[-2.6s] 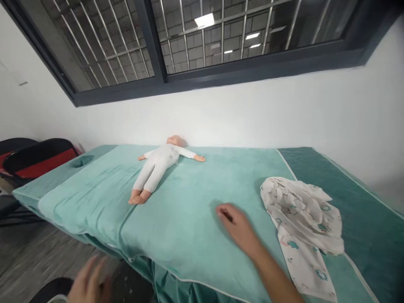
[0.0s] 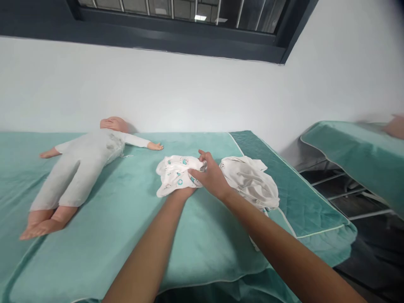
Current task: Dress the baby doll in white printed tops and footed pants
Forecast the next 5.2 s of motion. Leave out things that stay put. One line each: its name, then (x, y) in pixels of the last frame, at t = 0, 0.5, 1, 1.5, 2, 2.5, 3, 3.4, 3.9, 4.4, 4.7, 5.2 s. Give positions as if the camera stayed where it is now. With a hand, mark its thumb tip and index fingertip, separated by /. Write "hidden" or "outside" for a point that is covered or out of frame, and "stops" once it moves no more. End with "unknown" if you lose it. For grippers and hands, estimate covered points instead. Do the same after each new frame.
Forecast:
white printed baby top: (250, 179) (251, 188) (231, 180) (171, 226) hidden (171, 195) (177, 197) (182, 197) (180, 179) (180, 178) stops
white printed footed pants: (179, 173) (269, 144) (304, 159) (256, 178) (264, 179) stops
left hand: (203, 171)/(202, 162) (220, 171)/(215, 174) (200, 147)/(199, 145) (177, 129)/(181, 134) (177, 143)/(186, 143) (102, 160)/(123, 152) (136, 168)/(137, 161) (168, 178)/(165, 173) (169, 160)/(164, 151) (169, 160)/(163, 154) (169, 157)/(163, 152) (168, 155)/(163, 149)
right hand: (190, 172)/(198, 164) (284, 148)/(298, 151) (324, 167)/(323, 150) (268, 188)/(263, 176) (208, 149)/(195, 146) (251, 160)/(233, 152) (223, 159)/(216, 151) (190, 176)/(198, 168) (188, 161)/(196, 152) (187, 160)/(195, 151) (188, 157)/(195, 148) (188, 155)/(195, 146)

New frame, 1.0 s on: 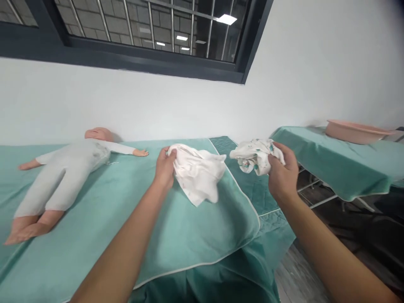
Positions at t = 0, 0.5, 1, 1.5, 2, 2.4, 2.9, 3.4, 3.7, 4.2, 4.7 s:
white printed baby top: (198, 172) (147, 182) (134, 215) (152, 179) (161, 192) (167, 196) (165, 182) stops
white printed footed pants: (254, 155) (228, 174) (234, 175) stops
left hand: (178, 150)/(178, 149) (153, 136)/(158, 139) (148, 141)/(155, 142) (98, 160)/(114, 155) (124, 171)/(124, 166) (153, 180)/(151, 176) (154, 165)/(150, 158) (155, 165)/(149, 160) (155, 163)/(149, 159) (153, 161)/(149, 156) (155, 164)/(150, 161)
right hand: (265, 159)/(264, 148) (237, 181)/(233, 172) (170, 146)/(164, 146) (211, 156)/(200, 152) (198, 159)/(193, 154) (174, 177)/(181, 170) (172, 165)/(179, 157) (171, 164)/(178, 156) (172, 162)/(178, 154) (172, 160)/(178, 152) unknown

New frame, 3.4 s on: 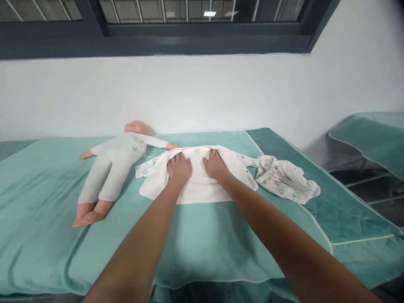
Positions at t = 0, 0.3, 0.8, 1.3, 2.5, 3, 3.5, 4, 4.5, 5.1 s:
left hand: (187, 159)/(181, 153) (187, 157)/(181, 152) (186, 155)/(181, 148) (188, 158)/(182, 154) (190, 162)/(185, 158) (190, 159)/(187, 156) (190, 158)/(187, 157) (189, 158)/(186, 157) (197, 162)/(198, 155) (199, 199)/(200, 186)

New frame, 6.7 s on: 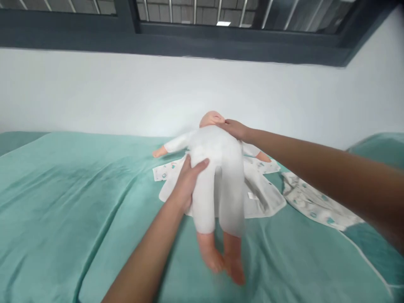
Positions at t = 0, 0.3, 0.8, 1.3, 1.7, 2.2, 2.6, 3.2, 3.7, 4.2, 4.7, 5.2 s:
baby doll: (216, 152) (233, 168) (232, 168) (235, 164) (236, 163) (236, 164) (235, 164) (234, 165) (233, 173) (228, 169) (215, 167) (222, 169)
white printed baby top: (252, 192) (252, 192) (185, 186) (201, 190) (202, 189) (201, 189) (203, 189) (200, 190) (206, 185) (213, 185) (265, 190) (290, 185)
left hand: (208, 159)/(201, 149) (226, 173)/(219, 166) (206, 168)/(211, 172) (187, 165)/(184, 166) (181, 161)/(181, 164) (177, 157)/(177, 165) (185, 157)/(185, 164) (184, 162)/(181, 162) (183, 159)/(182, 162) (194, 156)/(193, 159) (197, 141)/(196, 143) (225, 141)/(222, 144)
right hand: (213, 125)/(216, 128) (230, 141)/(233, 138) (190, 164)/(189, 159) (191, 161)/(188, 153) (185, 163)/(190, 163) (188, 167)/(194, 166) (189, 164)/(194, 164) (191, 162)/(195, 157) (219, 148)/(216, 146) (245, 152)/(243, 149) (238, 158)/(233, 145) (237, 161)/(230, 152)

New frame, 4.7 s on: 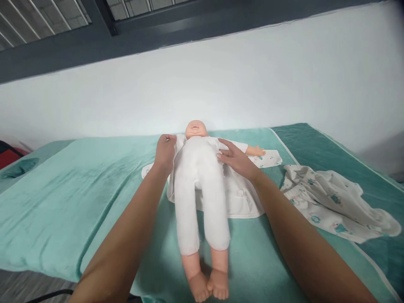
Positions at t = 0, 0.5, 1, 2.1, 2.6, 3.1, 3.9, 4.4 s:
baby doll: (198, 164) (204, 167) (207, 168) (200, 166) (197, 160) (201, 167) (200, 172) (200, 172)
white printed baby top: (237, 192) (237, 191) (240, 185) (238, 173) (240, 167) (230, 169) (208, 173) (198, 168)
left hand: (176, 138)/(175, 141) (192, 138)/(191, 142) (227, 139)/(229, 136) (221, 149)/(225, 148) (224, 154)/(223, 152) (221, 143)/(220, 145) (193, 134)/(191, 126) (176, 178)/(175, 175)
right hand: (218, 154)/(218, 140) (217, 158)/(216, 147) (244, 135)/(242, 145) (258, 136)/(256, 143) (265, 124)/(265, 136) (223, 147)/(218, 136) (214, 151)/(204, 150) (208, 173)/(217, 180)

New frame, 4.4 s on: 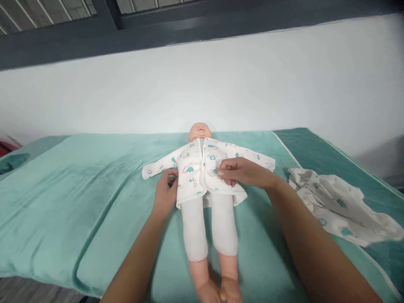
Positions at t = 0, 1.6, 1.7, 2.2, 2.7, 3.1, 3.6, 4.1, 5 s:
baby doll: (204, 173) (204, 173) (204, 173) (211, 174) (210, 168) stops
white printed baby top: (205, 168) (208, 171) (208, 171) (212, 169) (211, 163) (213, 161) (212, 161) (214, 164) (214, 164)
left hand: (181, 178)/(179, 175) (175, 212)/(174, 198) (171, 209)/(169, 195) (190, 163)/(198, 163) (187, 155)/(198, 155) (168, 156)/(178, 152) (165, 156)/(174, 150) (187, 180)/(184, 167) (187, 190)/(191, 181)
right hand: (218, 173)/(226, 181) (240, 201)/(242, 184) (239, 205)/(241, 185) (231, 166)/(227, 168) (235, 160)/(227, 160) (270, 156)/(261, 153) (275, 161)/(275, 158) (278, 216)/(281, 195) (238, 189)/(239, 172)

